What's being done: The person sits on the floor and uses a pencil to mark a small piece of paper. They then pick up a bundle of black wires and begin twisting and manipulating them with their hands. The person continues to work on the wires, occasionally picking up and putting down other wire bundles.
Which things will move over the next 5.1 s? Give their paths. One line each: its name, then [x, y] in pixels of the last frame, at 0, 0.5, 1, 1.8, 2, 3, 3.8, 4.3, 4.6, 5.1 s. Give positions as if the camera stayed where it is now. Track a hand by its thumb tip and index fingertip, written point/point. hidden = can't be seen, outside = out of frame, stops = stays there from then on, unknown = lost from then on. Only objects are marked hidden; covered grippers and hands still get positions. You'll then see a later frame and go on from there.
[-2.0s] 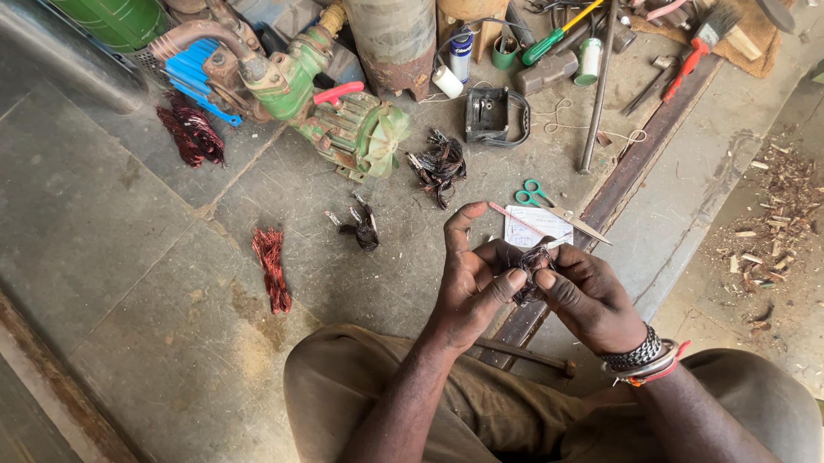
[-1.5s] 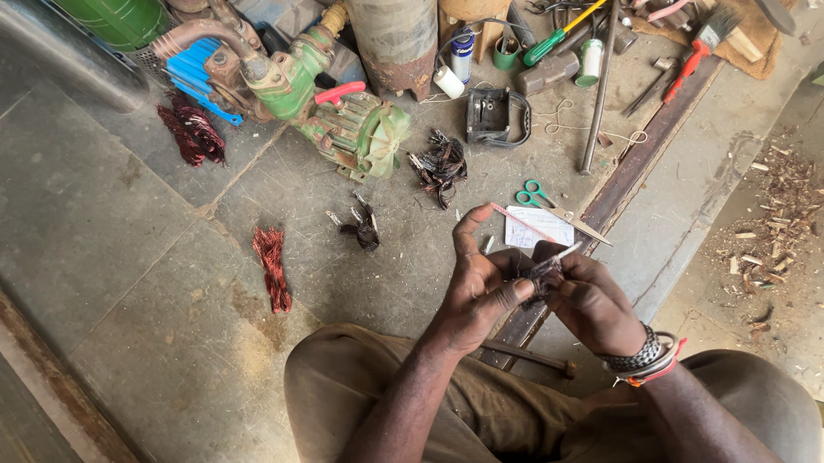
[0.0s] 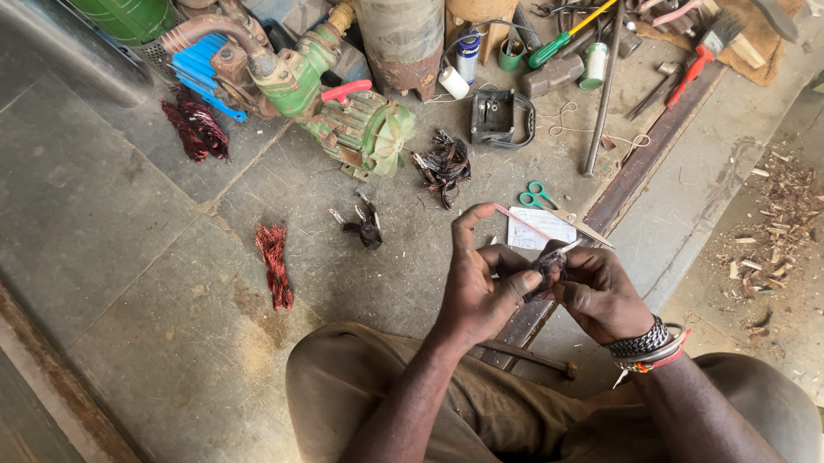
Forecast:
black wire bundle with white sleeves: [548, 269] [546, 273] [546, 271] [542, 272] [546, 273] [537, 277] stops
left hand: [534, 272]/[491, 206] [534, 278]/[502, 212] [533, 276]/[500, 211] [527, 275]/[492, 214] [531, 281]/[491, 207] [518, 296]/[522, 241] [527, 281]/[495, 210] [524, 278]/[487, 209] [527, 280]/[497, 216] [532, 288]/[507, 219]
right hand: [560, 293]/[556, 274] [565, 277]/[549, 274] [555, 272]/[545, 275] [558, 299]/[548, 282] [552, 299]/[548, 282] [550, 294]/[539, 257] [560, 291]/[581, 244] [547, 299]/[541, 281] [544, 301]/[545, 290] [555, 293]/[553, 281]

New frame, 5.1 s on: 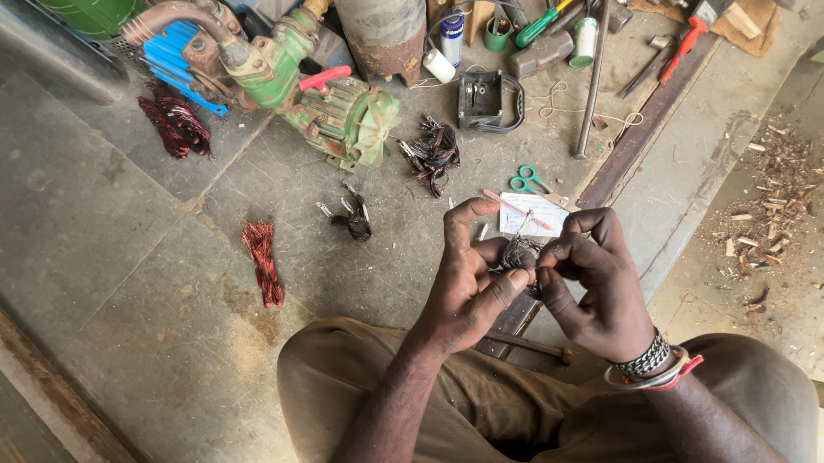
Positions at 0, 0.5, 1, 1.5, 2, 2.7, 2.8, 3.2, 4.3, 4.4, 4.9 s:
black wire bundle with white sleeves: [521, 260] [520, 256] [522, 263] [522, 265] [524, 273] [522, 276] [521, 276] [522, 274] [520, 283] stops
left hand: [521, 273]/[493, 202] [524, 266]/[485, 190] [519, 277]/[491, 196] [526, 269]/[480, 184] [522, 277]/[484, 190] [515, 274]/[472, 194] [517, 274]/[470, 194] [521, 273]/[473, 193] [521, 282]/[486, 189] [519, 281]/[484, 188] [518, 279]/[479, 190]
right hand: [546, 276]/[544, 264] [543, 278]/[542, 267] [551, 274]/[551, 264] [547, 281]/[549, 267] [544, 291]/[542, 276] [546, 292]/[542, 272] [545, 292]/[541, 272] [542, 296]/[536, 278] stops

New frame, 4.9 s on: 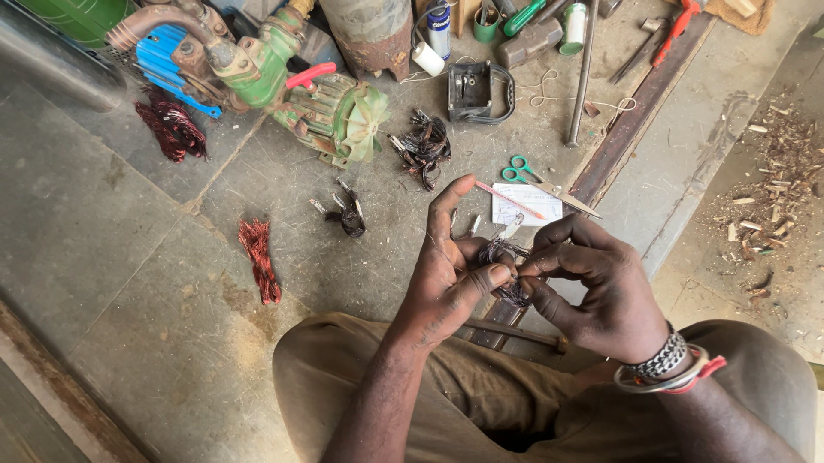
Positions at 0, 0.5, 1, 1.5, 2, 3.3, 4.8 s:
black wire bundle with white sleeves: [507, 270] [507, 262] [504, 259] [519, 247] [532, 257] [536, 273] [531, 264]
left hand: [505, 268]/[464, 180] [508, 264]/[459, 175] [504, 262]/[462, 181] [515, 266]/[517, 225] [518, 281]/[535, 237] [517, 270]/[541, 244] [517, 269]/[531, 231]
right hand: [530, 290]/[526, 272] [531, 282]/[527, 267] [531, 278]/[524, 265] [527, 270]/[556, 226] [554, 251]/[599, 200] [556, 288]/[547, 223] [538, 276]/[540, 196]

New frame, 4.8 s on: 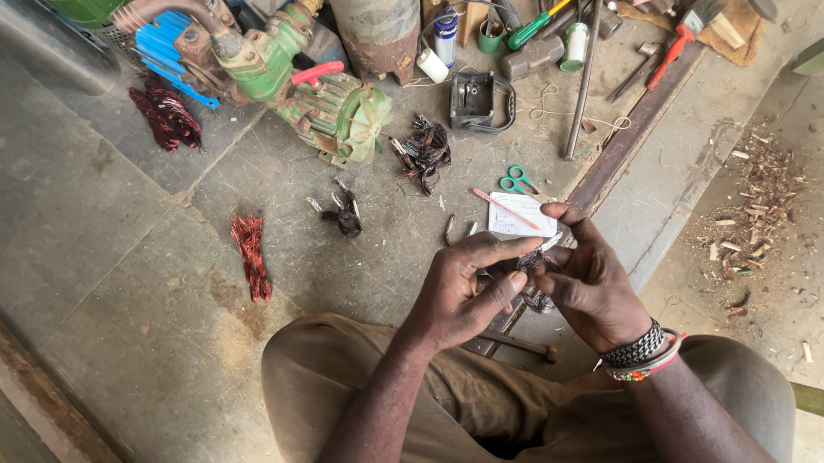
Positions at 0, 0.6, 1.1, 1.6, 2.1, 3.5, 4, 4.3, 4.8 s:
left hand: [522, 277]/[537, 241] [521, 281]/[536, 249] [524, 288]/[541, 259] [525, 293]/[536, 259] [521, 297]/[530, 267] [525, 289]/[517, 249] [518, 276]/[512, 251] [517, 271]/[505, 241] [522, 274]/[517, 233]
right hand: [541, 285]/[545, 208] [539, 296]/[534, 230] [548, 304]/[537, 241] [543, 314]/[529, 238] [552, 312]/[527, 258] [578, 298]/[549, 253] [544, 288]/[542, 244] [557, 287]/[547, 243] [567, 289]/[543, 232]

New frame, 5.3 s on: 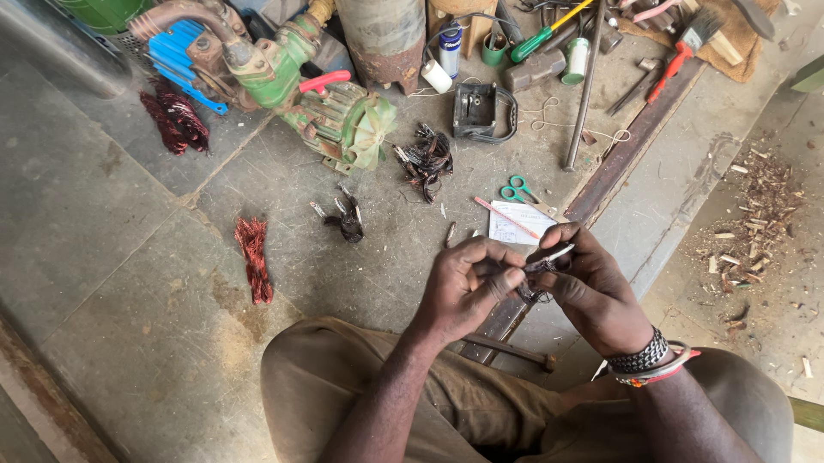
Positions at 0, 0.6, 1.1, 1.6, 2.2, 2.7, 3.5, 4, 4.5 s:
black wire bundle with white sleeves: [537, 275] [531, 270] [530, 290] [533, 281] [533, 288] [530, 285] [527, 286] [530, 290] [530, 293]
left hand: [518, 273]/[518, 266] [520, 275]/[520, 259] [514, 274]/[514, 258] [515, 269]/[507, 237] [512, 270]/[492, 222] [517, 275]/[502, 231] [511, 269]/[494, 217] [521, 276]/[492, 203] [528, 285]/[492, 197]
right hand: [544, 278]/[544, 243] [534, 278]/[544, 247] [542, 295]/[542, 253] [538, 281]/[544, 238] [542, 287]/[551, 250] [536, 301]/[541, 250] [551, 289]/[545, 247] [538, 297]/[536, 246] [540, 304]/[531, 246]

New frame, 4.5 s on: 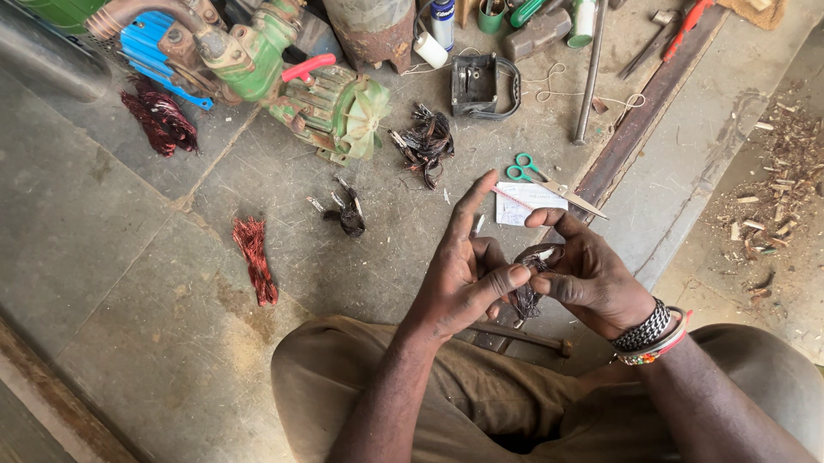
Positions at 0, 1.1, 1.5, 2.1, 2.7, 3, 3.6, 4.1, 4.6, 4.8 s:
left hand: [526, 269]/[484, 173] [520, 271]/[483, 177] [524, 276]/[492, 181] [513, 263]/[489, 182] [515, 260]/[483, 177] [516, 261]/[481, 176] [521, 267]/[486, 178] [507, 250]/[470, 167] [516, 265]/[499, 186] [520, 260]/[514, 192]
right hand: [541, 285]/[529, 223] [547, 291]/[539, 227] [538, 295]/[539, 236] [551, 289]/[542, 238] [535, 295]/[531, 233] [535, 295]/[536, 235] [535, 295]/[538, 234] [547, 271]/[538, 223] [570, 245]/[554, 226] [571, 269]/[552, 223]

